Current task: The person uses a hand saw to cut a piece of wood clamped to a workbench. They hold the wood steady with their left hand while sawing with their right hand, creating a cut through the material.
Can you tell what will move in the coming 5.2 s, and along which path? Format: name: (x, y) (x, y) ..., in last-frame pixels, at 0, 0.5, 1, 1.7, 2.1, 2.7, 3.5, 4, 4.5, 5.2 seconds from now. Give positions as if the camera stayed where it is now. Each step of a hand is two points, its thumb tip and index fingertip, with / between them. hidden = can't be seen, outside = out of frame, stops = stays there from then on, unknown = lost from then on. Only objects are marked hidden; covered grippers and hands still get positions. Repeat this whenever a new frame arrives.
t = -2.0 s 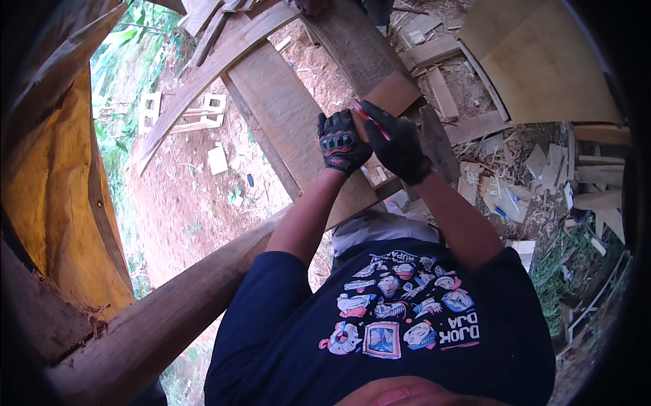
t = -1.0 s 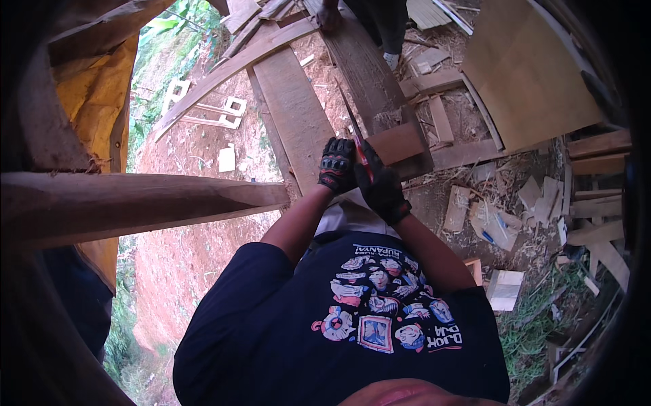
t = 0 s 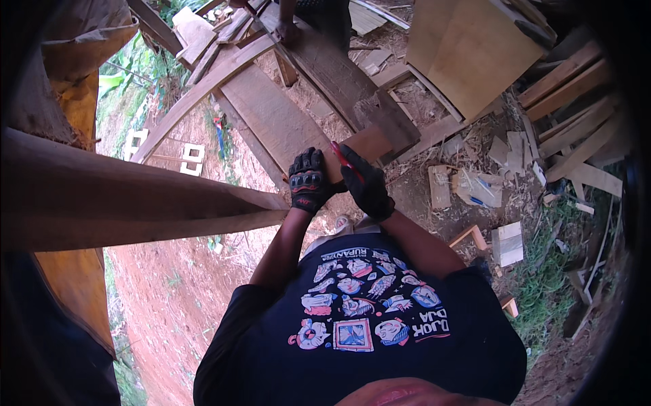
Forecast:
red-handled hand saw: (335, 148) (337, 144) (331, 138) (369, 155) (373, 160) (362, 138) (389, 178) (387, 171) (353, 122) (346, 108)
short reddish-brown wood piece: (358, 149) (360, 147) (366, 143) (372, 141) (371, 140) (372, 138) (368, 138) (371, 139) (336, 103) (339, 110)
left hand: (343, 184)/(319, 150) (346, 181)/(324, 150) (345, 169)/(330, 150) (367, 162)/(345, 143) (361, 163)/(346, 142) (363, 162)/(346, 143) (364, 162)/(343, 144) (362, 162)/(344, 142) (334, 127)/(313, 109) (333, 131)/(319, 115)
right hand: (344, 169)/(343, 145) (346, 162)/(346, 144) (336, 157)/(336, 138) (384, 183)/(386, 158) (389, 189)/(388, 164) (379, 158)/(377, 139) (399, 206)/(398, 180) (395, 200)/(396, 176) (368, 146)/(363, 126) (364, 124)/(357, 106)

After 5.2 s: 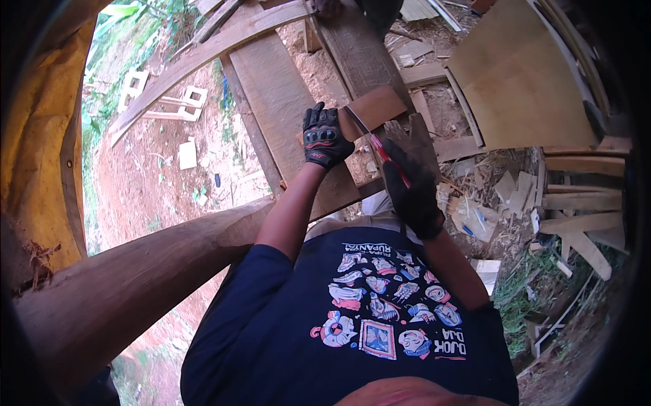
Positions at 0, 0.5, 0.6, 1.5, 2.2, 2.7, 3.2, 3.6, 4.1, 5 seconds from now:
red-handled hand saw: (373, 140) (344, 99) (350, 108) (352, 111) (336, 92) (384, 151) (342, 96) (392, 155) (347, 100) (344, 104)
right hand: (387, 167)/(386, 142) (357, 116)/(351, 100) (365, 130)/(361, 111) (371, 135)/(369, 117) (347, 104)/(345, 90) (410, 187)/(406, 161) (358, 114)/(356, 98) (414, 189)/(412, 166) (364, 122)/(362, 103) (369, 131)/(366, 111)

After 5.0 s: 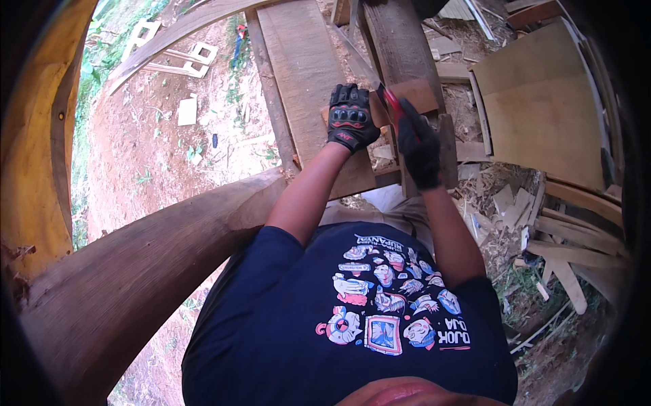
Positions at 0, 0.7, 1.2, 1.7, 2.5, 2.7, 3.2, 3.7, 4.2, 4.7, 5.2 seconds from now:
red-handled hand saw: (381, 89) (382, 78) (403, 120) (421, 162) (431, 160) (392, 100) (424, 161) (373, 73) (427, 141) (386, 90) (395, 100)
right hand: (401, 123)/(402, 103) (395, 104)/(397, 86) (422, 154)/(421, 132) (443, 205)/(444, 181) (462, 201)/(461, 173) (415, 113)/(409, 99) (449, 204)/(447, 182) (382, 85)/(379, 77) (459, 175)/(454, 151) (406, 120)/(404, 103) (418, 113)/(412, 99)

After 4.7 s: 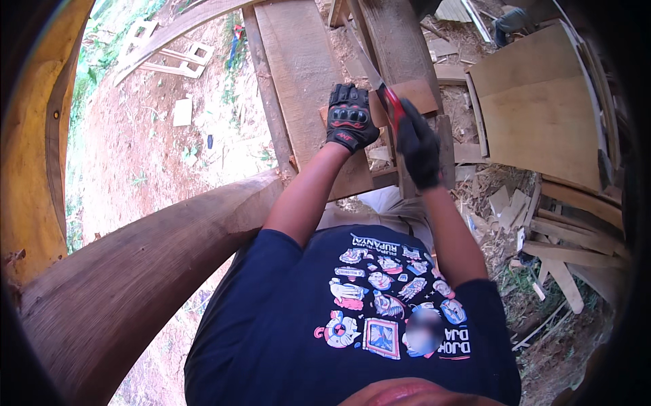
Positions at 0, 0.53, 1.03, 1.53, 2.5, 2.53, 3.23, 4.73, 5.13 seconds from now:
red-handled hand saw: (382, 89) (393, 100) (423, 158) (375, 77) (380, 80) (382, 80) (378, 81) (411, 116) (389, 89)
right hand: (404, 120)/(401, 103) (416, 113)/(410, 99) (447, 195)/(444, 174) (389, 90)/(387, 82) (393, 97)/(392, 84) (395, 104)/(395, 89) (390, 92)/(388, 89) (437, 133)/(432, 120) (405, 112)/(403, 95)

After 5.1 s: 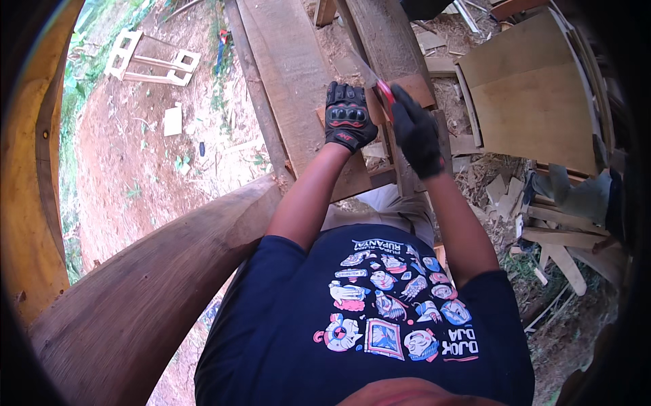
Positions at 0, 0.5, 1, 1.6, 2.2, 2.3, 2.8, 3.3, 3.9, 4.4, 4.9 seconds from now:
red-handled hand saw: (380, 86) (415, 114) (377, 85) (402, 119) (399, 121) (386, 101) (412, 148) (381, 94) (414, 139) (372, 89) (376, 91)
right hand: (397, 109)/(395, 91) (444, 131)/(433, 109) (396, 113)/(393, 95) (422, 156)/(422, 130) (409, 148)/(409, 125) (399, 128)/(398, 107) (430, 182)/(429, 159) (397, 119)/(394, 98) (433, 173)/(432, 148) (384, 108)/(381, 89) (386, 113)/(385, 92)

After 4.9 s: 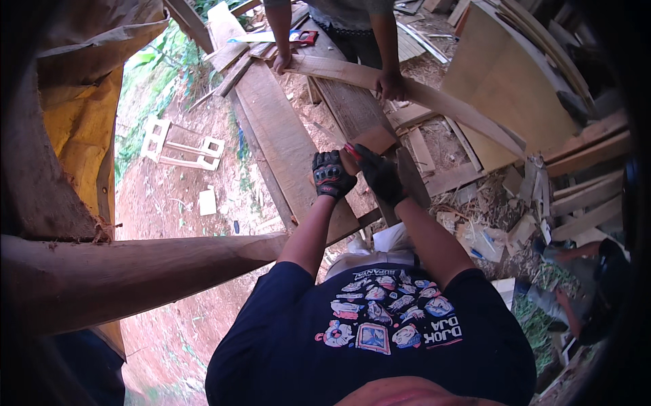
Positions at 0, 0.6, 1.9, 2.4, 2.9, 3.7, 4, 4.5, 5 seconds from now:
red-handled hand saw: (348, 148) (349, 147) (346, 146) (346, 151) (382, 176) (341, 141) (336, 149) (366, 172) (356, 162)
short reddish-brown wood piece: (360, 148) (363, 145) (361, 144) (363, 146) (362, 152) (352, 156) (351, 160) (366, 170) (359, 156)
left hand: (352, 169)/(340, 156) (354, 170)/(342, 156) (351, 171)/(339, 158) (352, 170)/(341, 158) (357, 171)/(344, 158) (354, 164)/(343, 152) (354, 172)/(335, 155) (362, 184)/(346, 160) (353, 173)/(337, 155)
right hand: (360, 164)/(355, 147) (359, 163)/(359, 144) (358, 164)/(357, 145) (358, 172)/(358, 152) (404, 201)/(400, 177) (349, 147)/(348, 139) (348, 155)/(346, 147) (383, 189)/(379, 172) (372, 179)/(370, 163)

